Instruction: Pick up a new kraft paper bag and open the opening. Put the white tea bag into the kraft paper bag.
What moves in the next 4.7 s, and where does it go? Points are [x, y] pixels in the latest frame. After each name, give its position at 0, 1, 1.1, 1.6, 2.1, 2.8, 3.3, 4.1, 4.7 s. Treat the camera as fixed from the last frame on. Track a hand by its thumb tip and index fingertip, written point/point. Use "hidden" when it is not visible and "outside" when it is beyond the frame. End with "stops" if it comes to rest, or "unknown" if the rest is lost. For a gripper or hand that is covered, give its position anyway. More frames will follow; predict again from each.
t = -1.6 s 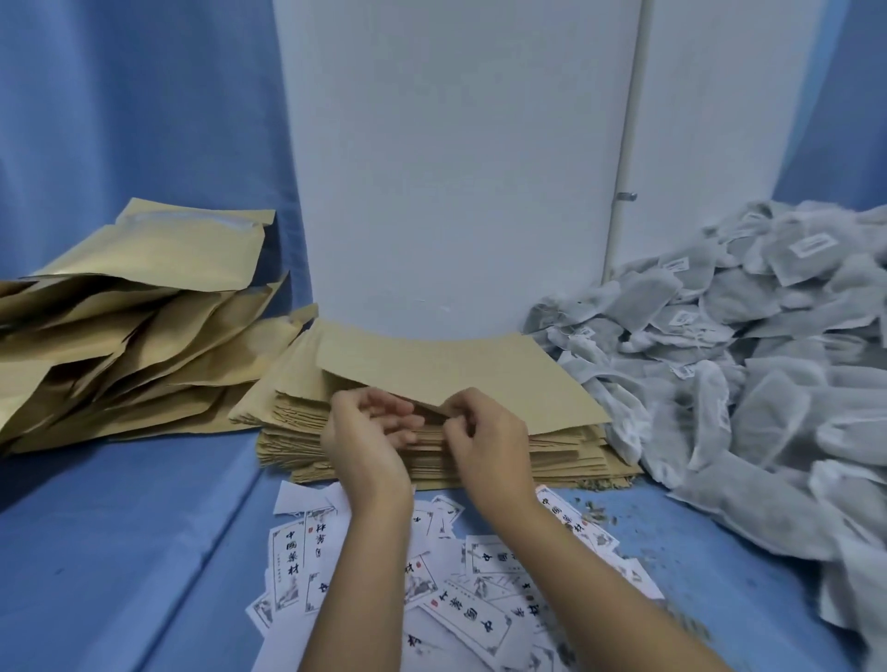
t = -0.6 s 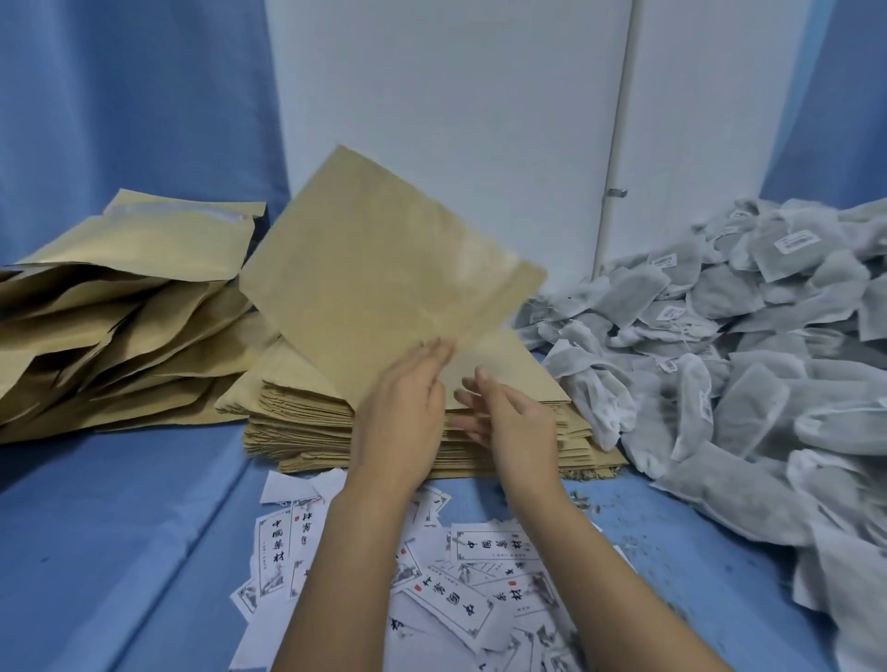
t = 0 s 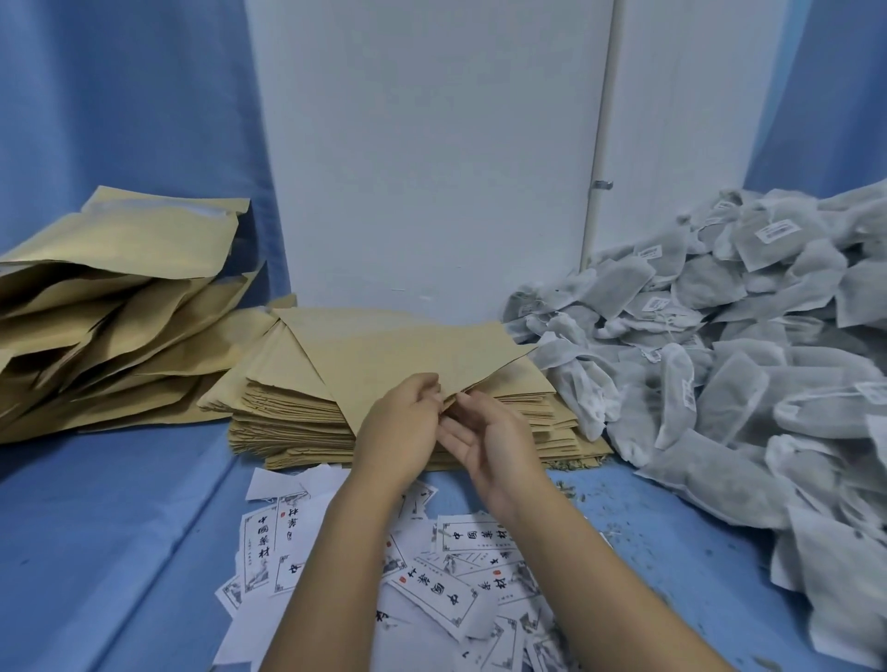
kraft paper bag: [409, 360] [440, 365] [460, 368] [491, 314] [426, 363] [422, 356] [432, 369] [441, 364] [470, 351]
left hand: [433, 388]/[441, 368] [435, 399]/[454, 322] [397, 397]/[423, 326] [426, 365]/[428, 344] [407, 415]/[423, 395] [397, 406]/[410, 395] [371, 347]/[372, 328] [388, 357]/[385, 324] [402, 348]/[397, 332]
right hand: [452, 400]/[445, 391] [462, 402]/[456, 391] [486, 393]/[481, 390] [446, 390]/[452, 327] [495, 405]/[450, 345] [504, 389]/[471, 329] [514, 382]/[497, 335] [513, 381]/[507, 320] [588, 344]/[586, 324]

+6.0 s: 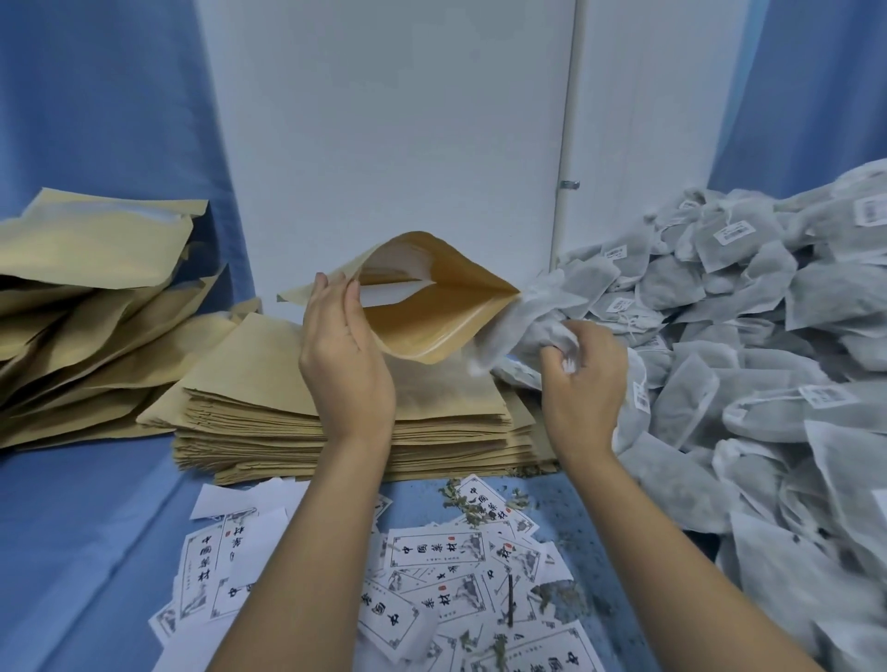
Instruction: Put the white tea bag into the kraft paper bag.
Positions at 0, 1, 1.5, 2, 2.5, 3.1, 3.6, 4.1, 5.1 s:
kraft paper bag: [409, 295] [392, 354] [430, 340] [434, 349] [427, 354] [430, 358] [467, 328] [515, 342] [436, 360]
white tea bag: [524, 321] [458, 332] [426, 357] [411, 348] [409, 349] [412, 350] [443, 334] [491, 342] hidden
white tea bag with barcode tag: [541, 360] [439, 475] [439, 475] [439, 475] [433, 480] [444, 482] [579, 403] [603, 391] hidden
left hand: [351, 292]/[345, 279] [370, 339]/[371, 322] [385, 343]/[386, 328] [369, 329]/[374, 317] [367, 332]/[383, 329] [370, 338]/[385, 336] [393, 317]/[409, 316] [446, 332]/[440, 316] [414, 362]/[408, 345]
right hand: [555, 348]/[552, 331] [510, 302]/[494, 295] [442, 372]/[434, 334] [457, 408]/[452, 419] [420, 463]/[447, 420] [441, 466]/[476, 425] [596, 384]/[591, 387] [598, 386]/[621, 397] [523, 367]/[485, 342]

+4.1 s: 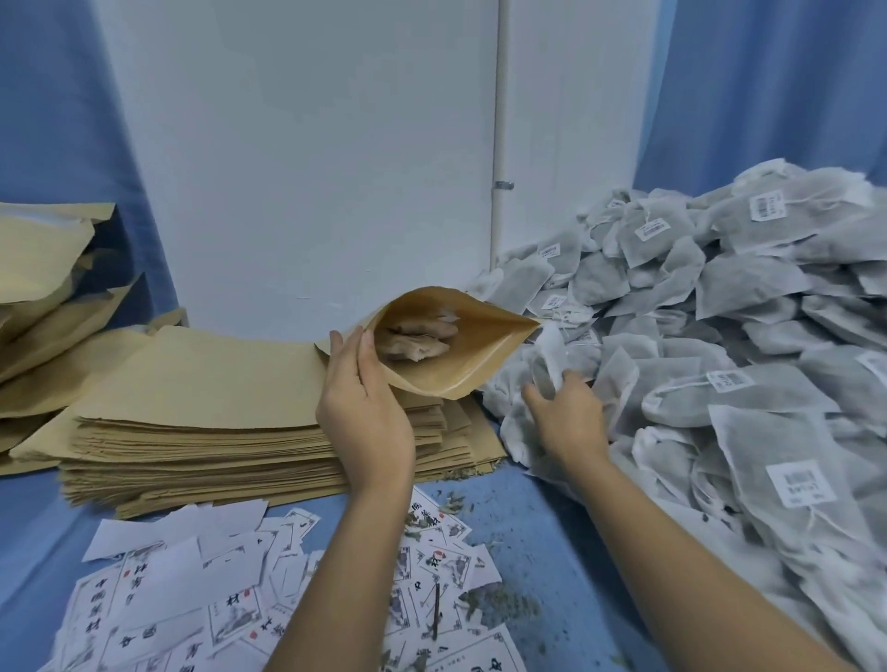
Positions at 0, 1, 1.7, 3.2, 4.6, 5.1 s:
kraft paper bag: [437, 344] [358, 367] [387, 362] [397, 352] [365, 357] [368, 377]
white tea bag: hidden [432, 378] hidden [401, 342] hidden hidden
white tea bag with barcode tag: hidden hidden hidden [479, 381] [360, 370] [355, 371]
left hand: [363, 337]/[359, 321] [333, 370]/[329, 352] [370, 382]/[366, 358] [366, 342]/[361, 336] [328, 365]/[331, 351] [298, 393]/[303, 377]
right hand: [530, 383]/[554, 392] [443, 369]/[408, 345] [403, 351]/[390, 364] [527, 380]/[511, 373] [378, 353]/[364, 363] [358, 588]/[381, 537]

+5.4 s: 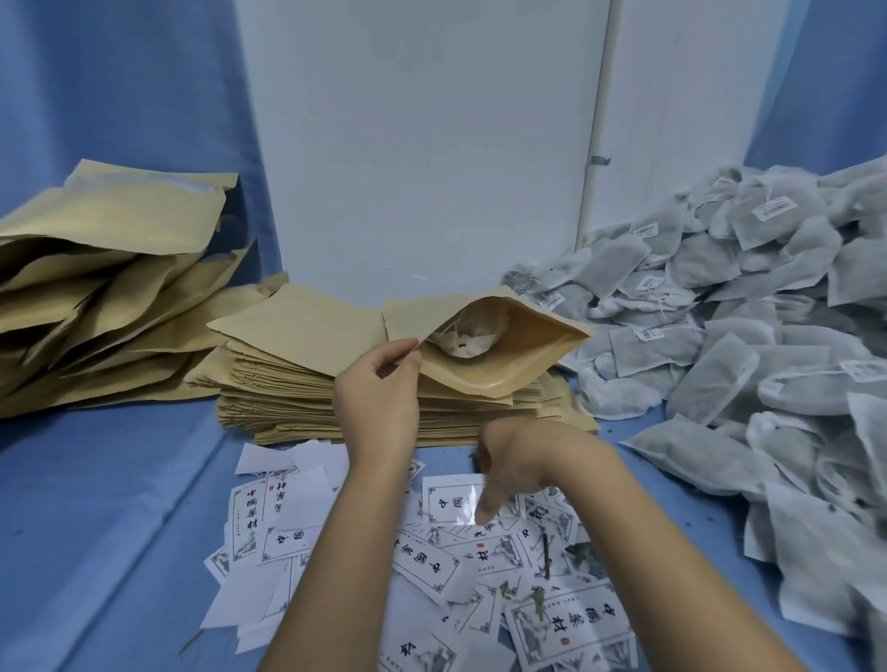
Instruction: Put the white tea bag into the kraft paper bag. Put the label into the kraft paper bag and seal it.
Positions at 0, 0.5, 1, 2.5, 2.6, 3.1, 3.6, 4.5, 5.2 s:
kraft paper bag: [478, 341] [459, 337] [460, 337] [480, 337] [478, 336] [475, 343] [472, 342] [462, 343] [436, 345]
white tea bag with barcode tag: [468, 333] [452, 337] [450, 340] hidden hidden hidden hidden hidden hidden
printed paper label: [457, 500] [488, 362] [473, 349] hidden hidden hidden hidden hidden hidden
left hand: [412, 347]/[417, 333] [405, 347]/[413, 336] [403, 348]/[413, 336] [455, 382]/[450, 393] [458, 386]/[453, 395] [446, 380]/[448, 393] [436, 376]/[428, 382] [402, 367]/[394, 379] [427, 370]/[430, 386]
right hand: [474, 519]/[485, 479] [516, 331]/[494, 331] [506, 357]/[480, 343] [447, 358]/[445, 389] [455, 370]/[451, 389] [454, 371]/[461, 393] [472, 368]/[486, 386] [484, 372]/[495, 383] [463, 374]/[477, 387]

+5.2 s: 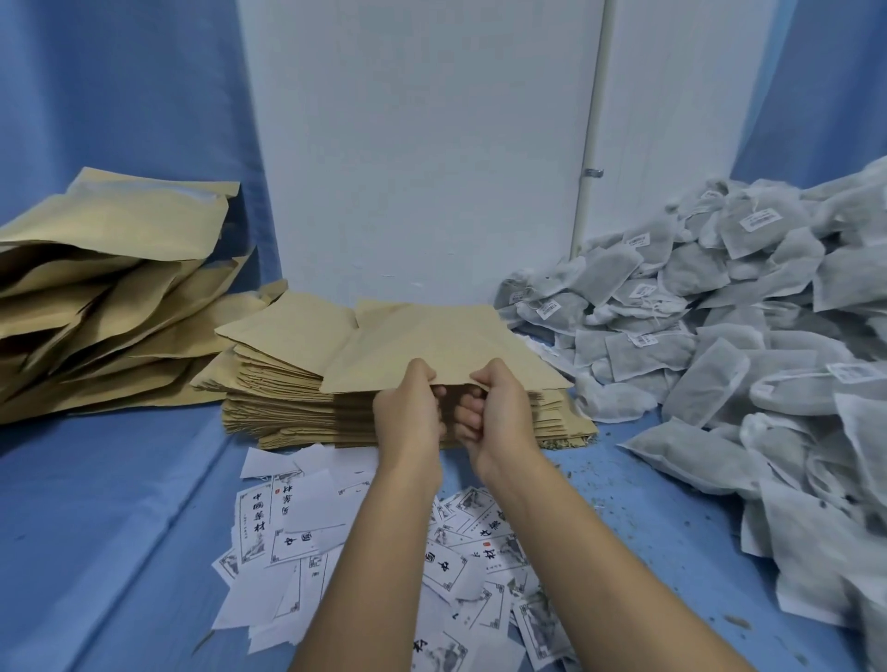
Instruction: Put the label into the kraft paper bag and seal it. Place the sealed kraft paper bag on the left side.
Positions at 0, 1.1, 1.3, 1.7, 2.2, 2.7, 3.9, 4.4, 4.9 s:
kraft paper bag: [441, 349] [370, 341] [370, 344] [392, 347] [418, 349] [448, 349] [177, 172] [73, 196] [3, 236]
left hand: [432, 373]/[436, 388] [437, 382]/[440, 396] [432, 391]/[437, 402] [424, 377]/[436, 395] [405, 376]/[413, 391] [363, 377]/[377, 388] [167, 198]/[166, 179] [58, 219]/[72, 218] [100, 258]/[90, 235]
right hand: [467, 377]/[481, 389] [452, 386]/[456, 390] [445, 392]/[452, 408] [467, 367]/[458, 387] [487, 374]/[485, 380] [512, 377]/[514, 386] [280, 240]/[281, 227] [169, 228]/[181, 227] [249, 260]/[237, 249]

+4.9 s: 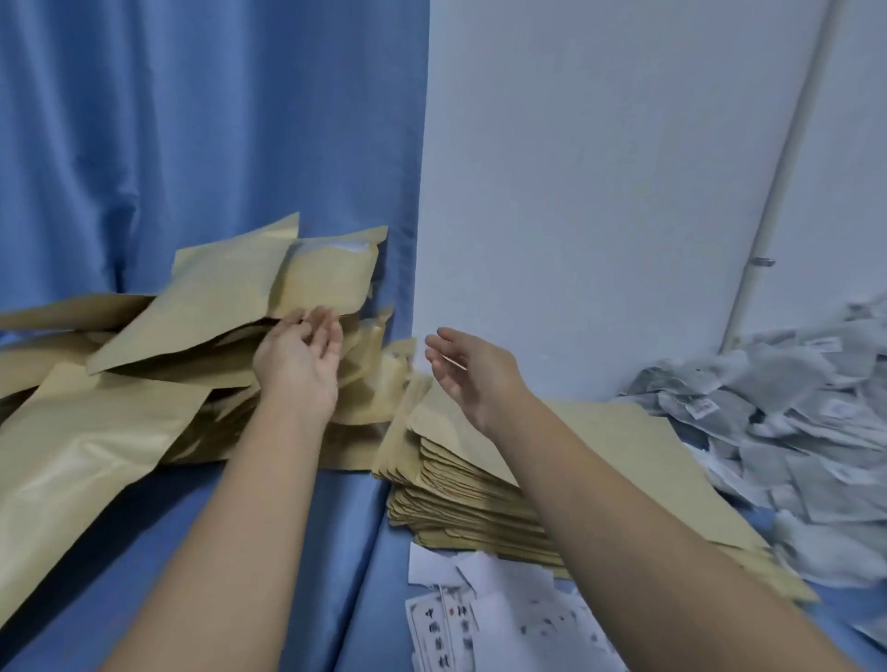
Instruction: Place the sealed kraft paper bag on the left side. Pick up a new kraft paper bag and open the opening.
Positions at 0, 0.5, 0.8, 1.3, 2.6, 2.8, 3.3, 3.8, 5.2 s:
kraft paper bag: [589, 457] [589, 457] [625, 463] [608, 466] [658, 482] [656, 488] [658, 486] [685, 490] [676, 495]
left hand: [312, 334]/[309, 312] [588, 483]/[609, 456] [567, 537]/[584, 527] [519, 463]/[546, 425] [661, 513]/[664, 498] [650, 522]/[652, 499] [660, 508]/[661, 496] [577, 506]/[600, 451] [587, 483]/[591, 422]
right hand: [441, 347]/[435, 336] [571, 518]/[578, 505] [657, 489]/[622, 484] [694, 526]/[676, 457] [665, 524]/[690, 522] [651, 532]/[665, 516] [659, 538]/[670, 523] [705, 520]/[685, 502] [733, 494]/[717, 458]

